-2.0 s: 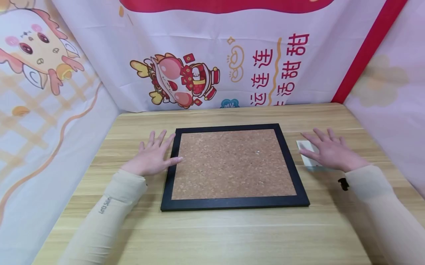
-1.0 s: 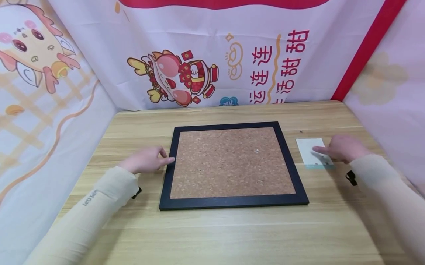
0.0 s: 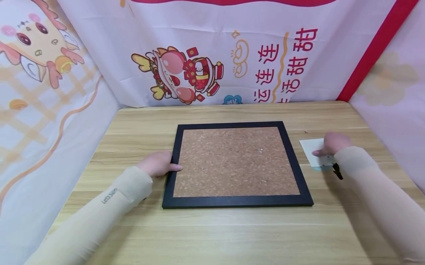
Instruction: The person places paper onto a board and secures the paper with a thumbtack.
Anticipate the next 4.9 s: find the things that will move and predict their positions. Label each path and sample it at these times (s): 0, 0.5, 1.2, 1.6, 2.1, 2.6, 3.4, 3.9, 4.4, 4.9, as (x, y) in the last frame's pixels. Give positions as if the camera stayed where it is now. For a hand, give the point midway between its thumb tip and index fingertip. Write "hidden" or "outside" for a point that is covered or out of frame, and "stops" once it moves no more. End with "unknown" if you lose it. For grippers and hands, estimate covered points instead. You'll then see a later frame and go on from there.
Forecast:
pale green note paper: (319, 154) (319, 154) (328, 143) (308, 135) (284, 138) (260, 141) (236, 153) (233, 158) (235, 158) (237, 157)
left hand: (174, 169) (174, 168) (175, 167) (173, 168) (179, 154) (204, 146) (219, 152) (224, 163) (227, 164) (228, 163)
right hand: (318, 153) (318, 156) (326, 135) (310, 130) (287, 133) (265, 138) (240, 147) (237, 152) (249, 137) (245, 139)

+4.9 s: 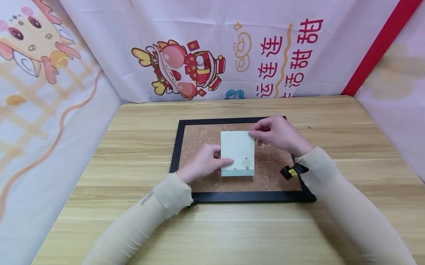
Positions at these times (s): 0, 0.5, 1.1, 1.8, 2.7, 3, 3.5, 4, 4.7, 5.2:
left hand: (229, 159) (227, 159) (224, 156) (228, 145) (227, 148) stops
right hand: (246, 135) (245, 131) (245, 133) (245, 134) (245, 135) (251, 126) (291, 106) (307, 124) (305, 128) (306, 123)

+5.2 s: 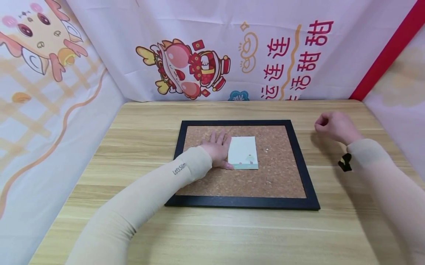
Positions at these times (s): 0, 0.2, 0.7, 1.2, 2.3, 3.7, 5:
small metal thumbtack: (315, 127) (310, 122) (297, 121) (278, 130) hidden hidden (246, 131)
right hand: (312, 127) (308, 125) (294, 123) (274, 132) (240, 162) (243, 183) (245, 132)

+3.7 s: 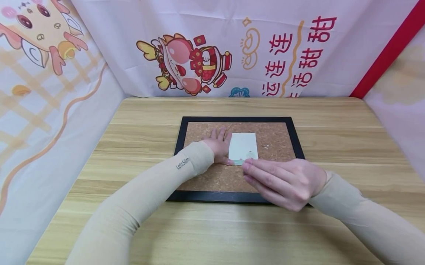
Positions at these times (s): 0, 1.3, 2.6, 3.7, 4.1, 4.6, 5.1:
small metal thumbtack: hidden (249, 128) (241, 136) stops
right hand: (245, 178) (246, 129) (238, 136) stops

